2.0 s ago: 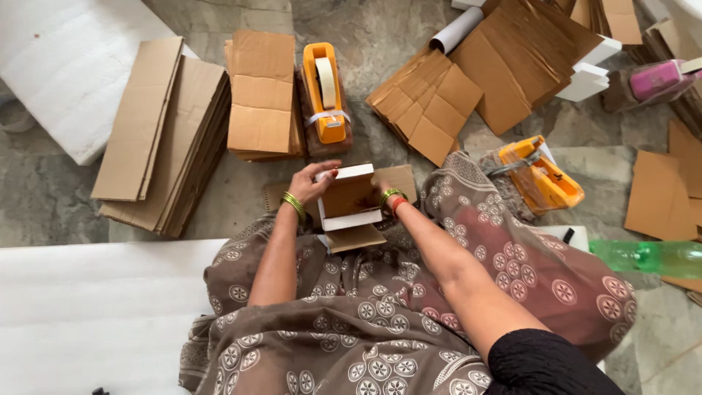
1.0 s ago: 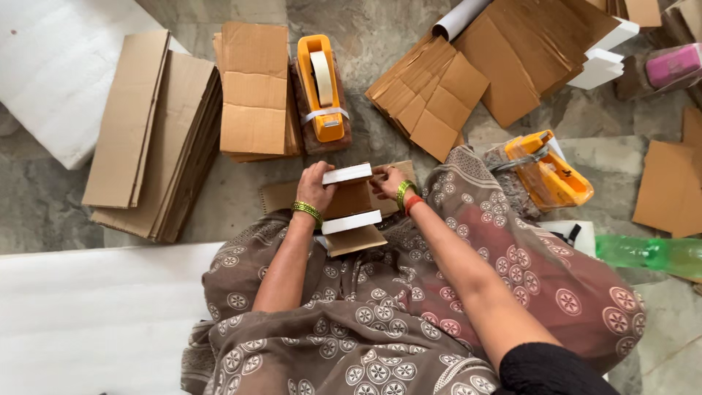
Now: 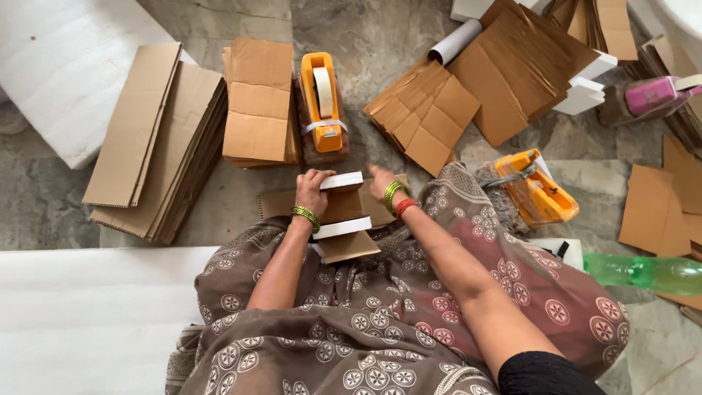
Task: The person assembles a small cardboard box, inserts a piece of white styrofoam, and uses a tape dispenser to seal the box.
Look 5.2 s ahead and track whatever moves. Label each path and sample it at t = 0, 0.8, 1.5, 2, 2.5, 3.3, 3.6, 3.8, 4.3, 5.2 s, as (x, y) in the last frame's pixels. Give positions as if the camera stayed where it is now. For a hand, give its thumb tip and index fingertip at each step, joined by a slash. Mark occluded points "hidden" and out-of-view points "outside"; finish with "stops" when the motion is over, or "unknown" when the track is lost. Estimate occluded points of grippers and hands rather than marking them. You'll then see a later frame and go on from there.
small cardboard box with white styrofoam insert: (342, 205) (339, 201) (339, 198) (341, 202) (342, 203) (352, 214) (356, 208) (358, 207) stops
left hand: (321, 193)/(333, 173) (322, 187)/(331, 167) (320, 186)/(331, 165) (321, 191)/(333, 170) (319, 192)/(334, 172) (330, 194)/(333, 178) (335, 192)/(336, 175) (338, 193)/(341, 174) (338, 191)/(344, 174) (335, 200)/(337, 180)
right hand: (373, 182)/(367, 165) (354, 148)/(353, 141) (357, 193)/(359, 196) (347, 191)/(352, 188) (360, 166)/(362, 160) (356, 185)/(364, 179) (331, 124)/(343, 129) (339, 133)/(338, 137) (352, 204)/(350, 205) (336, 150)/(342, 155)

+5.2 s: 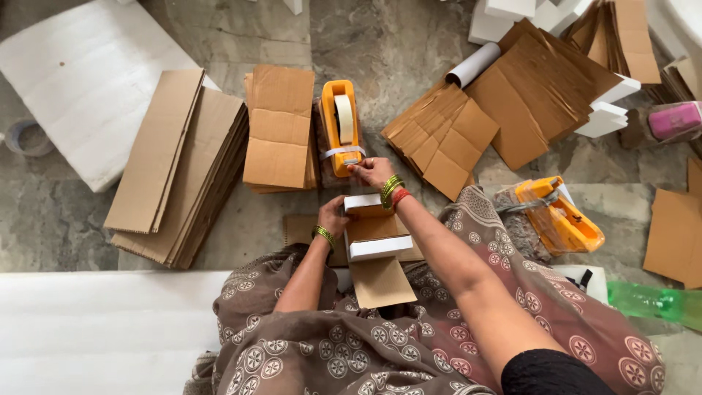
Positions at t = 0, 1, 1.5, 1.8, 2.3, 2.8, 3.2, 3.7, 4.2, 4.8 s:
small cardboard box with white styrofoam insert: (373, 228) (371, 225) (376, 229) (381, 214) (367, 215) (352, 223) (349, 221) (353, 229) stops
left hand: (347, 217)/(348, 197) (343, 210)/(343, 191) (350, 216)/(350, 198) (352, 206)/(334, 204) (348, 216)/(339, 183) (331, 207)/(347, 186) (333, 204)/(348, 188) (347, 211)/(356, 190) stops
right hand: (349, 167)/(355, 173) (349, 199)/(362, 177) (374, 219)/(359, 195) (391, 203)/(388, 181) (381, 205)/(389, 208) (361, 192)/(353, 170) (368, 148)/(368, 140) (372, 199)/(372, 200) (377, 194)/(375, 203) (357, 168)/(356, 173)

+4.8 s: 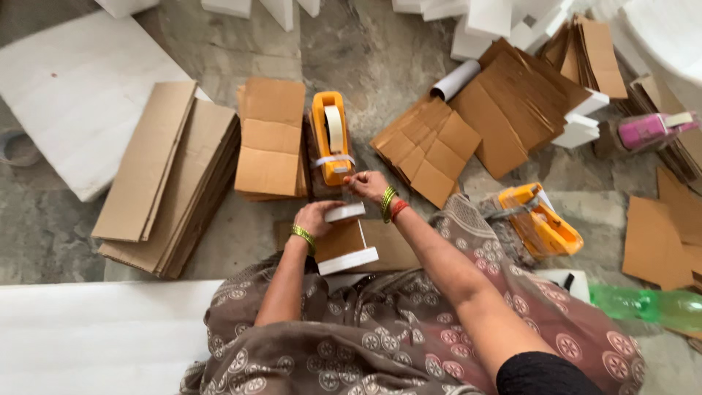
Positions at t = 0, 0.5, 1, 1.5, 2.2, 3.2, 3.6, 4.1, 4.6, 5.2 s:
small cardboard box with white styrofoam insert: (343, 239) (351, 240) (361, 243) (364, 238) (364, 235) (363, 237) (365, 235) (368, 239) (363, 236) (353, 216)
left hand: (334, 223)/(344, 202) (335, 226)/(339, 211) (343, 228)/(350, 212) (346, 223)/(349, 207) (354, 223)/(354, 206) (351, 220)/(344, 205) (346, 215)/(337, 207) (350, 225)/(349, 210) (344, 224)/(338, 210) (326, 211)/(329, 193)
right hand: (349, 179)/(347, 184) (346, 206)/(348, 208) (356, 164)/(360, 164) (360, 204)/(356, 206) (352, 226)/(355, 221) (343, 178)/(347, 174) (342, 208)/(354, 190) (347, 192)/(353, 187) (383, 210)/(375, 203) (402, 233)/(388, 209)

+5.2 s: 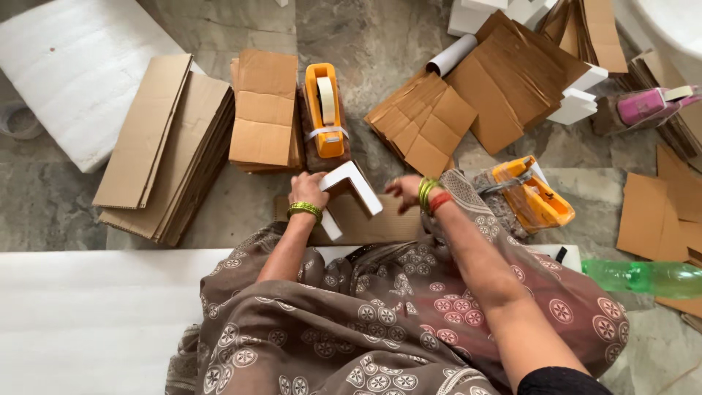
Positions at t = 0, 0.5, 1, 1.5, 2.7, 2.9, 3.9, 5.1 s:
left hand: (322, 193)/(325, 175) (330, 189)/(330, 175) (332, 185)/(332, 172) (336, 188)/(336, 174) (334, 199)/(329, 185) (333, 199)/(331, 185) (325, 196)/(319, 185) (268, 192)/(270, 190)
right hand: (398, 215)/(384, 192) (332, 136)/(340, 142) (356, 202)/(353, 202) (351, 203)/(354, 197) (334, 151)/(336, 157) (334, 152)/(337, 161) (373, 173)/(373, 165) (350, 215)/(330, 182)

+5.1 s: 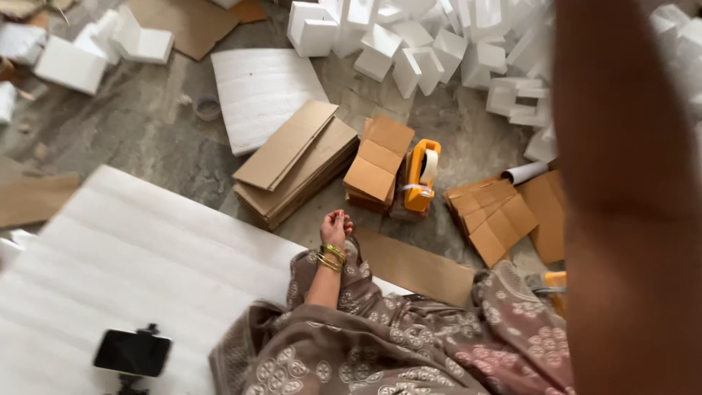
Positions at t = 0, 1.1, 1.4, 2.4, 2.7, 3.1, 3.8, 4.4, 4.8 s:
left hand: (342, 214)/(343, 214) (340, 225)/(342, 222) (377, 249)/(381, 247) (374, 331)/(381, 330) (417, 352)/(430, 338) (442, 373)/(457, 349) (397, 271)/(400, 253) (389, 299)/(382, 305) (389, 290)/(390, 296)
right hand: (427, 216)/(421, 190) outside outside (487, 285)/(483, 266) (550, 140)/(587, 118) (461, 232)/(451, 210) (462, 209)/(464, 194) (404, 124)/(408, 106) (394, 106)/(403, 87)

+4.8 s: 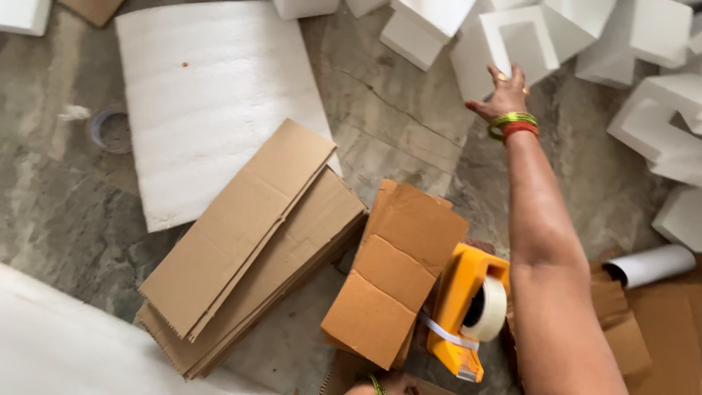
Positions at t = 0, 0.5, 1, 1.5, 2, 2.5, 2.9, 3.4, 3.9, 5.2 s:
U-shaped white styrofoam piece: (506, 53) (590, 270) outside outside outside outside outside outside outside outside
long flat cardboard strip: (378, 382) (378, 382) (378, 382) (378, 382) (427, 384) outside outside stops
left hand: outside outside/(424, 388) (362, 309)/(372, 294) (362, 316)/(353, 300) (372, 324)/(353, 308) (384, 331)/(383, 313) (406, 344)/(401, 346) (416, 356)/(412, 332) (413, 340)/(401, 299) (407, 366)/(396, 304)
right hand: (470, 103)/(492, 65) (615, 273)/(627, 256) (478, 388)/(515, 346) (458, 370)/(487, 348) (454, 365)/(481, 349) (435, 365)/(446, 346) (411, 343)/(425, 327) (418, 328)/(408, 312) (414, 369)/(401, 355) (475, 372)/(456, 361)

